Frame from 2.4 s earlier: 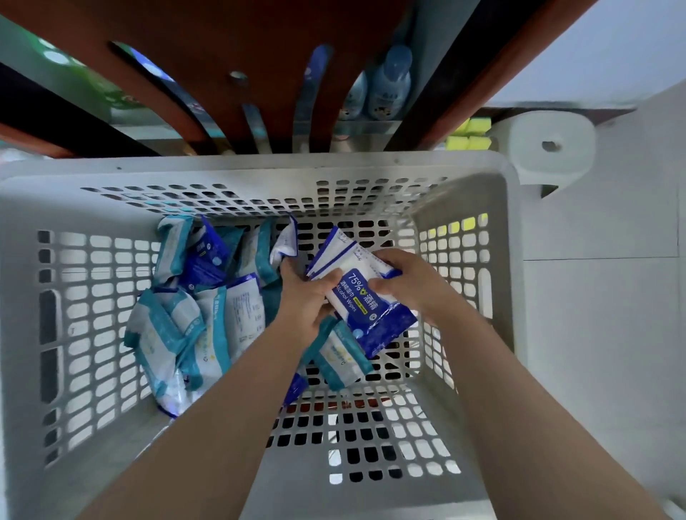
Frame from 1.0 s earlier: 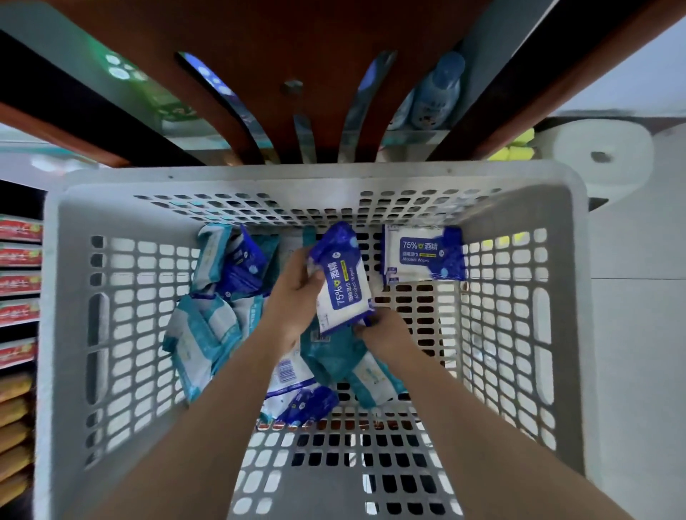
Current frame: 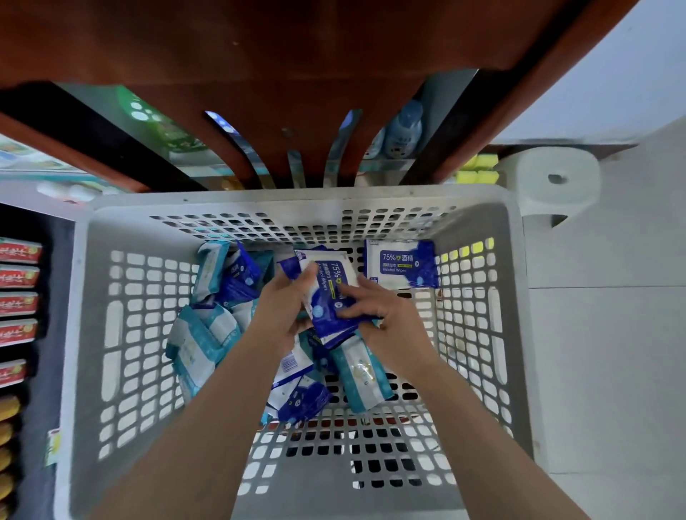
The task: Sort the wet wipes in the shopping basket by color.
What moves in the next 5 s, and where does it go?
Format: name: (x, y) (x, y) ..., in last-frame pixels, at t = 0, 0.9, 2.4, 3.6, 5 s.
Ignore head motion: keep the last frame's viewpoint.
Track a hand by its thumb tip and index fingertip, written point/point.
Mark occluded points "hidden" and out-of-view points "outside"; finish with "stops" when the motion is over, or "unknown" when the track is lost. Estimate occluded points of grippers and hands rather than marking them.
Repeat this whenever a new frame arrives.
blue and white alcohol wipe pack: (328, 292) (347, 316) (403, 263) stops
teal and white wipe pack: (220, 325) hidden hidden (208, 315) (241, 308)
teal and white wipe packs: hidden hidden hidden (263, 288) (309, 270)
left hand: (313, 263)/(321, 271) (355, 285)/(354, 295) (270, 297)/(261, 274) (172, 309)/(172, 311) (223, 319)/(251, 286)
right hand: (360, 324)/(336, 313) (362, 308)/(373, 241) (307, 327)/(315, 301) (289, 289)/(282, 288) (315, 290)/(315, 274)

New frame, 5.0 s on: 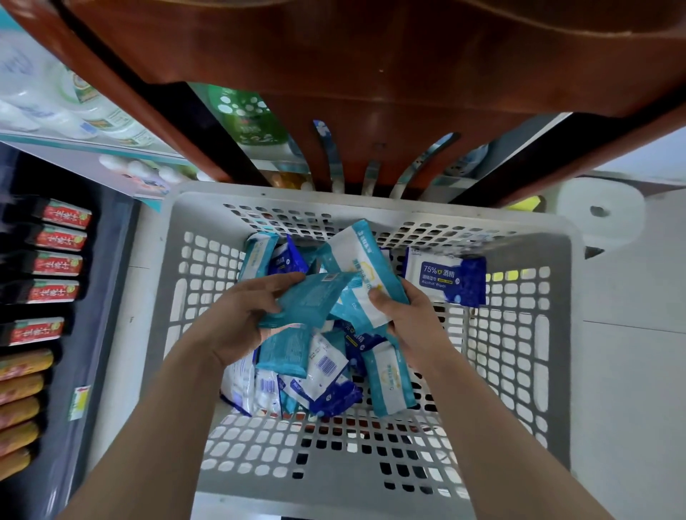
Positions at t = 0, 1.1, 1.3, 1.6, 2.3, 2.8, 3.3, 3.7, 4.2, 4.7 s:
teal and white wipe pack: (305, 302) (341, 294) (350, 303) (362, 322) (421, 323) (432, 389) (429, 402) (429, 402) hidden hidden
teal and white wipe packs: (362, 273) (372, 269) (389, 278) (387, 276) (441, 304) hidden hidden hidden hidden hidden
teal and white wipe pack: (388, 377) (388, 377) (388, 377) (388, 377) (388, 377) (390, 401) (399, 345) (410, 369) (427, 395) (427, 395)
teal and white wipe pack: hidden hidden hidden hidden (348, 299) (348, 299) (348, 299) (348, 299) (348, 299) (368, 310)
teal and white wipe pack: hidden hidden hidden hidden hidden (419, 324) (419, 324) (419, 324) (419, 324) (402, 324)
left hand: (286, 311)/(310, 283) (320, 278)/(323, 265) (329, 281)/(331, 262) (339, 305)/(341, 291) (395, 299)/(393, 305) (381, 373)/(378, 367) (379, 340)/(375, 318) (384, 368)/(386, 352) (378, 318)/(378, 295) (358, 315)/(350, 298)
right hand: (365, 293)/(367, 278) (378, 293)/(378, 279) (390, 291)/(392, 276) (410, 283)/(406, 273) (415, 328)/(435, 293) (432, 394)/(443, 363) (435, 383)/(436, 359) (452, 354)/(444, 334) (405, 349)/(411, 327) (393, 333)/(395, 315)

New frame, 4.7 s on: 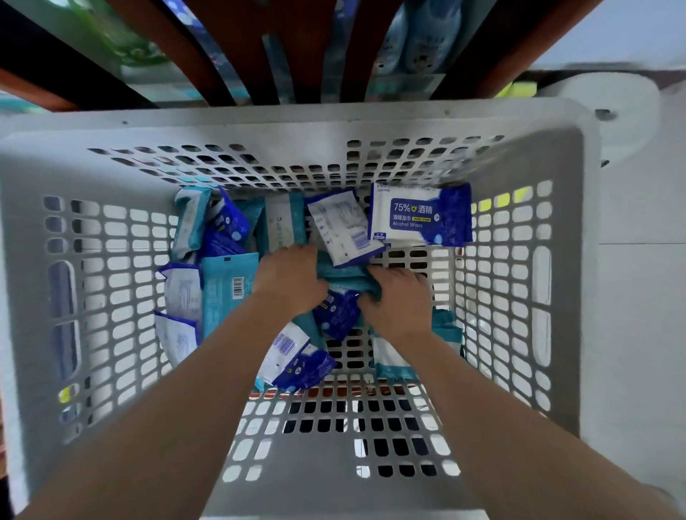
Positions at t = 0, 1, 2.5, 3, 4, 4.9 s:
teal and white wipe pack: (359, 283) (424, 305) (412, 360) stops
blue and white alcohol wipe pack: (338, 312) (338, 312) (341, 306) (337, 322) (349, 283) (426, 208)
left hand: (320, 274)/(311, 255) (311, 238)/(319, 245) (322, 288)/(321, 272) (342, 264)/(351, 209) (307, 241)/(315, 230) (396, 212)/(383, 189)
right hand: (365, 289)/(366, 268) (403, 246)/(398, 237) (354, 313)/(359, 302) (329, 302)/(335, 289) (366, 265)/(376, 255) (431, 237)/(430, 204)

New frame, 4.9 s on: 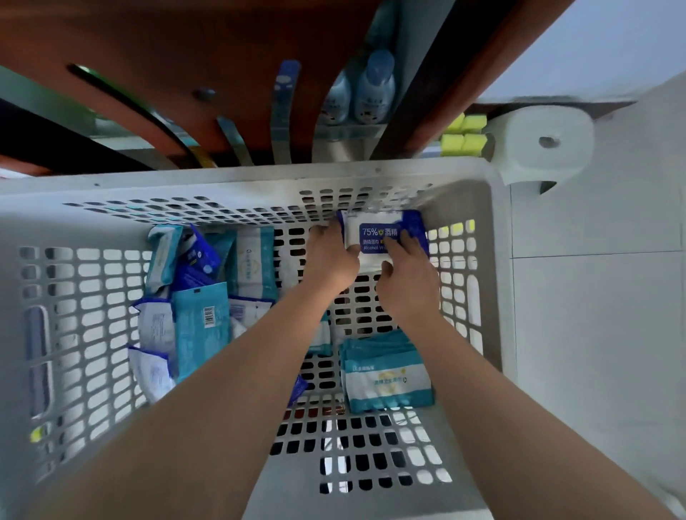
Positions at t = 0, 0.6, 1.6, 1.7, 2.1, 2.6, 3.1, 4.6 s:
blue and white alcohol wipe pack: (154, 326) hidden (163, 319) (158, 313) (178, 298) (219, 291) (189, 278) hidden
blue and white alcohol wipe pack: (249, 313) (249, 313) (242, 314) (247, 310) (252, 295) (276, 264) (242, 292) (292, 301)
left hand: (356, 243)/(345, 220) (194, 304)/(192, 266) (176, 352)/(153, 309) (166, 355)/(153, 306) (160, 336)/(175, 291) (220, 295)/(218, 281) (220, 294)/(224, 275) (278, 326)/(274, 286)
right hand: (388, 265)/(388, 233) (273, 310)/(283, 281) (230, 320)/(241, 320) (241, 307)/(250, 310) (240, 274)/(243, 288) (253, 283)/(271, 257) (236, 295)/(276, 236) (277, 301)/(297, 273)

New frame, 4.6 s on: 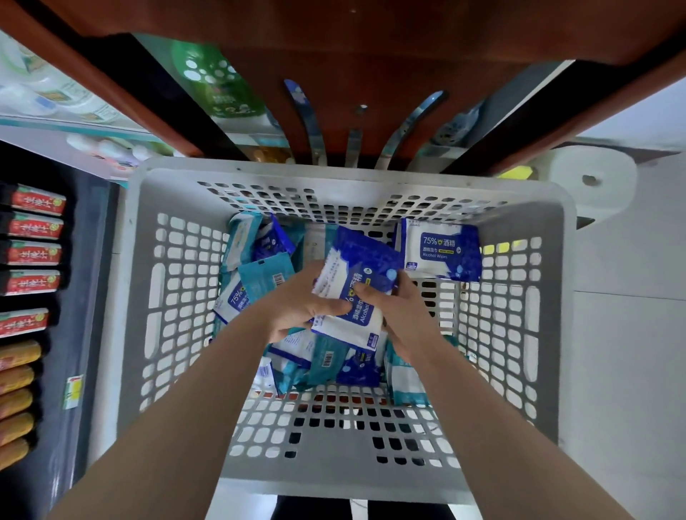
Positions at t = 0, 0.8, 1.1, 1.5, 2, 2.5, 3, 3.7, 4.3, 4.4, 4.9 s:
blue and white alcohol wipe pack: (361, 289) (448, 247) stops
teal and white wipe pack: (268, 278) (268, 278) (268, 278) (285, 298) (294, 298) (381, 315) (385, 311) (404, 336) (424, 379) (424, 381) (439, 387)
teal and white wipe pack: (325, 360) (325, 360) (325, 360) (325, 360) (325, 360) (339, 343) (343, 307) (369, 308) hidden hidden hidden
blue and white alcohol wipe pack: (297, 345) (297, 345) (297, 345) (297, 345) (297, 345) (297, 345) (297, 345) (297, 345) (339, 317) (342, 321) (408, 333)
left hand: (352, 309)/(350, 274) (423, 255)/(421, 242) (398, 260)/(382, 236) (270, 308)/(261, 252) (279, 278)/(274, 280) (329, 338)/(335, 305) (349, 301)/(347, 269) (366, 297)/(360, 309) (333, 335)/(322, 291) (336, 330)/(319, 288) (404, 360)/(397, 335)
right hand: (352, 287)/(367, 267) (456, 260)/(450, 267) (440, 259)/(429, 280) (322, 322)/(331, 296) (318, 287)/(313, 292) (382, 305)/(387, 298) (391, 306)/(387, 288) (393, 314)/(393, 301) (427, 382)/(409, 351) (419, 385)/(412, 340) (410, 295)/(393, 322)

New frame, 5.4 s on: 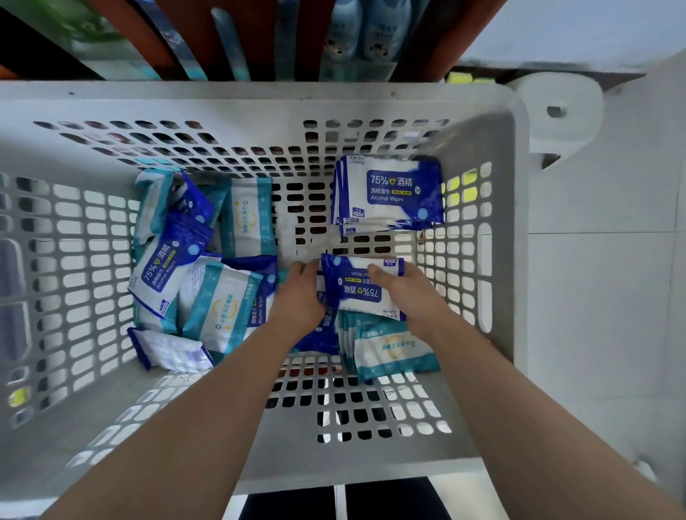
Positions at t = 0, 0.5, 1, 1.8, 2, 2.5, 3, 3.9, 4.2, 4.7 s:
blue and white alcohol wipe pack: (363, 285) (353, 274) (274, 263) (403, 187) stops
blue and white alcohol wipe pack: (319, 330) (287, 283) (208, 244) hidden hidden hidden hidden hidden hidden hidden
teal and white wipe pack: (152, 205) (152, 205) (152, 205) (152, 205) (152, 205) (152, 205) (197, 211) (227, 220) hidden hidden
teal and white wipe pack: (247, 217) (247, 217) (247, 217) (247, 217) (247, 217) (247, 217) (252, 217) (266, 246) (275, 265) (347, 280)
left hand: (320, 303)/(317, 261) (271, 276)/(266, 262) (229, 262)/(222, 227) (370, 176)/(351, 178) (348, 184)/(325, 174) (218, 252)/(149, 199) (202, 242)/(190, 224) (214, 243)/(232, 240) (262, 274)/(262, 254) (329, 269)/(310, 246)
right hand: (367, 265)/(366, 268) (357, 275)/(366, 260) (296, 257)/(313, 265) (397, 211)/(392, 217) (391, 199)/(386, 225) (231, 247)/(242, 233) (242, 240)/(249, 230) (264, 268)/(270, 252) (275, 286)/(313, 256) (352, 275)/(376, 252)

